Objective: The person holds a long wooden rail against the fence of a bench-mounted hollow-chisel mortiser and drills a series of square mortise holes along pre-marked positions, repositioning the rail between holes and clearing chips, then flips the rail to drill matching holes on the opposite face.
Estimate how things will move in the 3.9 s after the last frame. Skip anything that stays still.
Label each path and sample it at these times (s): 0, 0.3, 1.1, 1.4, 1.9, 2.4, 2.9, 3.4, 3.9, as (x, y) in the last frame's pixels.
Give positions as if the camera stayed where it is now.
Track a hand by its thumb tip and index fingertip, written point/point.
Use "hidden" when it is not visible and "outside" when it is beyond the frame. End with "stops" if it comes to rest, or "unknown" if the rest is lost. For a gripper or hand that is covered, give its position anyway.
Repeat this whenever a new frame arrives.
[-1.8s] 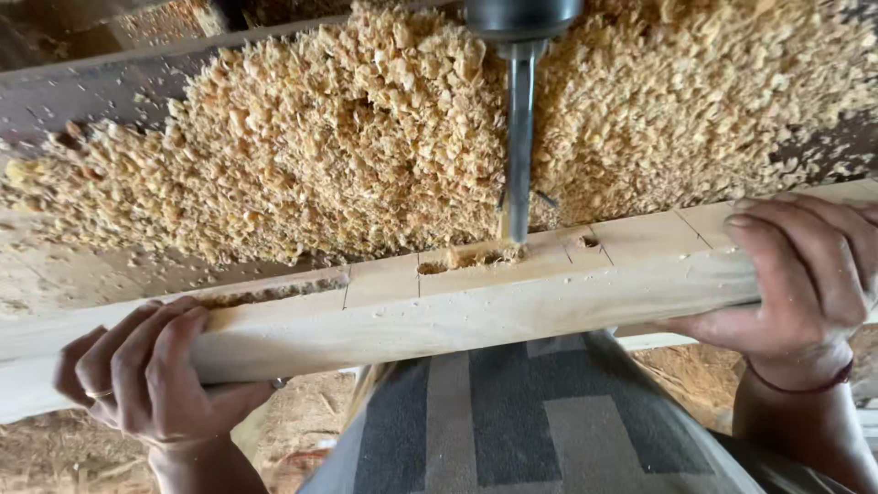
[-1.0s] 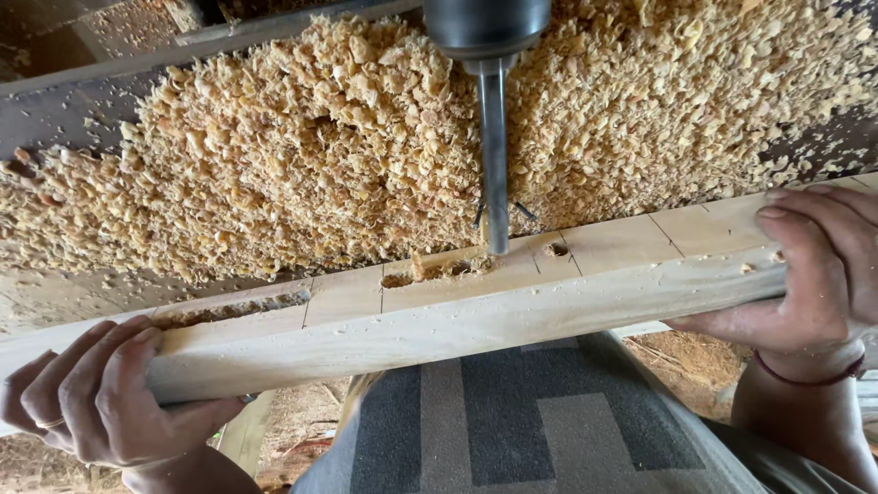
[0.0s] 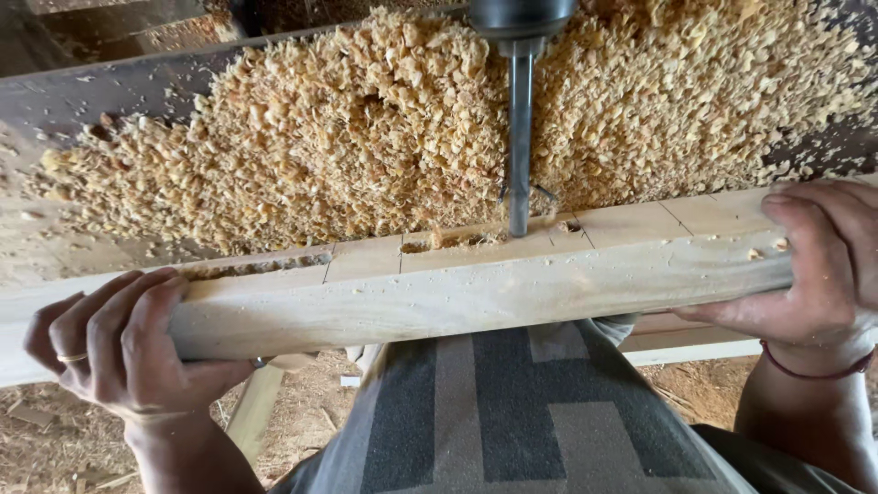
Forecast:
long pale wooden rail: (469, 291) (477, 280) (469, 256) (468, 247) (468, 236) (473, 275) (474, 267) (519, 257) (472, 258)
left hand: (252, 362)/(176, 297) (247, 330)/(177, 271) (250, 323)/(150, 246) (243, 310)/(143, 234) (261, 302)/(142, 218) (247, 333)/(173, 271) (250, 318)/(159, 238) (300, 319)/(209, 253) (250, 315)/(156, 254)
right hand: (653, 289)/(774, 207) (653, 286)/(767, 192) (656, 271)/(784, 173) (661, 253)/(784, 159) (656, 252)/(781, 151) (660, 287)/(773, 203) (666, 273)/(782, 172) (676, 269)/(793, 170) (664, 265)/(784, 174)

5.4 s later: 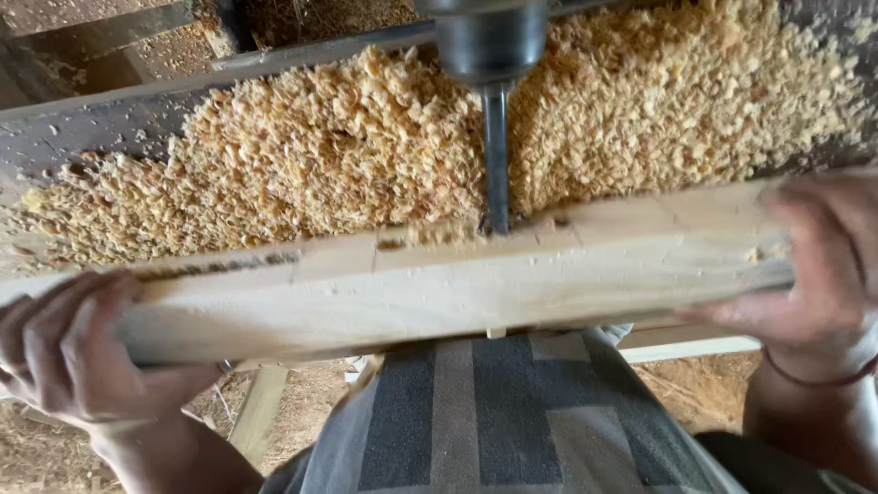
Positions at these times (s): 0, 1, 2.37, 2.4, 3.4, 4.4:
long pale wooden rail: (443, 291) (441, 323) (438, 275) (438, 275) (451, 297) (435, 265)
left hand: (213, 361)/(129, 295) (237, 382)/(155, 343) (221, 339)/(126, 273) (221, 339)/(126, 271) (237, 370)/(155, 305) (229, 340)/(125, 269)
right hand: (645, 297)/(768, 200) (633, 323)/(742, 238) (637, 281)/(766, 188) (637, 280)/(765, 187) (639, 293)/(752, 209) (645, 274)/(758, 182)

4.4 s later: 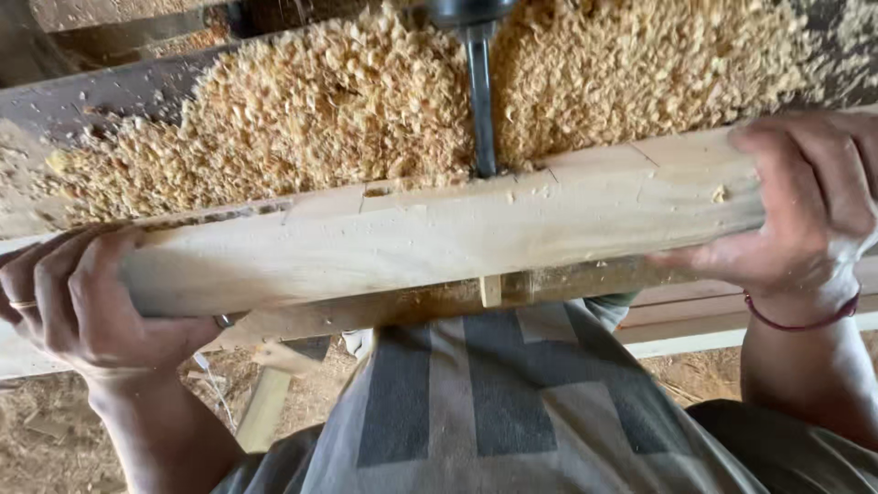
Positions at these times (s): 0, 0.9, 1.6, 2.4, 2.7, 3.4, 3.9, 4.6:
long pale wooden rail: (431, 237) (432, 297) (422, 284) (423, 258) (422, 245) (439, 257) (430, 246) (448, 268)
left hand: (234, 314)/(137, 244) (236, 354)/(159, 318) (230, 349)/(144, 297) (208, 319)/(129, 266) (220, 301)/(117, 244) (252, 312)/(149, 248) (228, 315)/(136, 247) (245, 338)/(166, 284)
right hand: (636, 246)/(740, 151) (615, 299)/(719, 220) (602, 288)/(712, 202) (610, 258)/(727, 165) (618, 255)/(735, 154) (631, 259)/(728, 167) (625, 246)/(732, 151) (631, 268)/(731, 169)

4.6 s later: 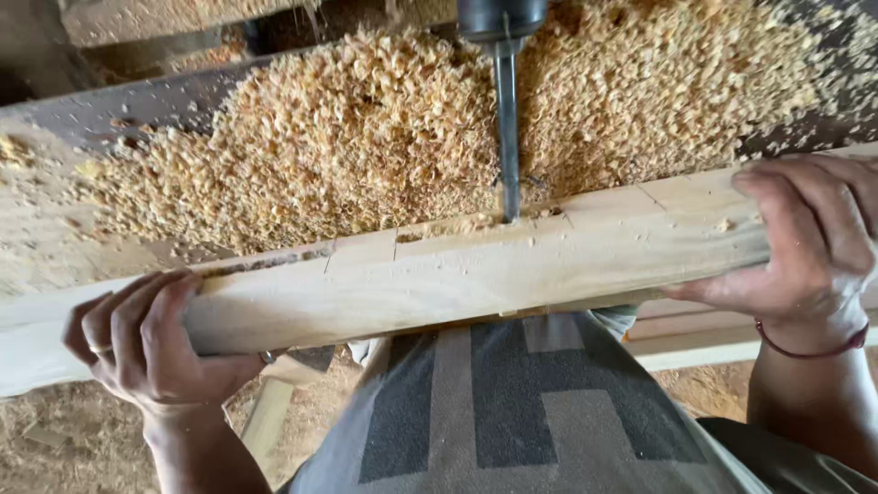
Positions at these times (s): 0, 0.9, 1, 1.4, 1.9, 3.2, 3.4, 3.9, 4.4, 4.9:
long pale wooden rail: (464, 277) (439, 291) (438, 303) (434, 298) (428, 292) (423, 279) (422, 277) (419, 264) (415, 252) (424, 260)
left hand: (261, 346)/(184, 291) (255, 347)/(160, 300) (255, 353)/(173, 320) (242, 354)/(169, 316) (235, 367)/(161, 317) (228, 338)/(145, 292) (231, 346)/(142, 285) (224, 334)/(131, 269) (222, 309)/(117, 255) (223, 316)/(128, 244)
right hand: (645, 279)/(745, 182) (621, 300)/(729, 209) (619, 302)/(721, 216) (614, 297)/(722, 213) (615, 292)/(723, 204) (612, 276)/(725, 183) (615, 275)/(723, 178) (613, 266)/(728, 172) (619, 262)/(725, 170) (620, 260)/(724, 173)

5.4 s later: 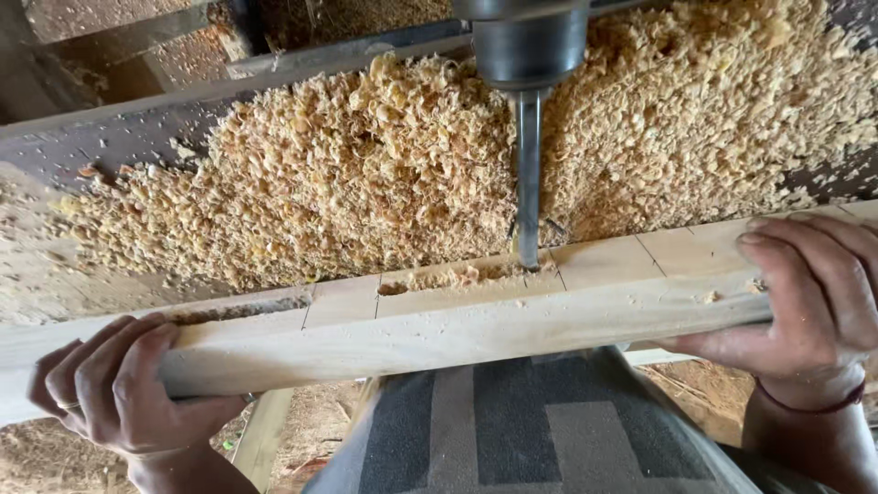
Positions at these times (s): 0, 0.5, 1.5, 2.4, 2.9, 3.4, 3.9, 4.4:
long pale wooden rail: (447, 329) (434, 301) (550, 292) (577, 288) (600, 270) (449, 285) (442, 316) (433, 332)
left hand: (245, 379)/(168, 338) (223, 365)/(145, 316) (327, 328)/(251, 289) (348, 335)/(275, 283) (351, 310)/(275, 266) (231, 313)/(161, 288) (235, 378)/(153, 324) (208, 405)/(138, 348)
right hand: (639, 329)/(749, 248) (648, 304)/(764, 219) (680, 276)/(804, 188) (677, 287)/(794, 192) unknown

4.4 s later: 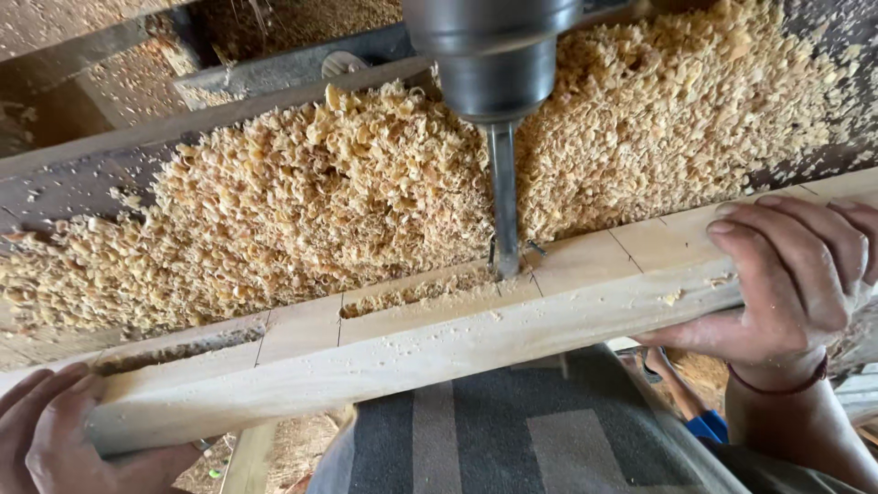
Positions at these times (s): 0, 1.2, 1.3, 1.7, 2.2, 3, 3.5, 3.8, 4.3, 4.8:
long pale wooden rail: (414, 346) (469, 288) (482, 281) (394, 305) (380, 309) (569, 257) (396, 280) (384, 285) (564, 241) (404, 264)
left hand: (181, 446)/(96, 396) (251, 388)/(151, 317) (262, 385)/(162, 313) (185, 404)/(65, 346) (186, 404)/(59, 344) (355, 337)/(253, 261) (203, 354)/(66, 293) (206, 364)/(57, 305) (356, 335)/(247, 248) (210, 349)/(63, 280)
right hand: (609, 323)/(721, 246) (666, 271)/(759, 168) (673, 264)/(773, 159) (616, 289)/(714, 187) (603, 297)/(709, 198) (707, 265)/(770, 166) (624, 276)/(716, 173) (608, 278)/(710, 175) (711, 261)/(775, 152) (615, 252)/(713, 151)

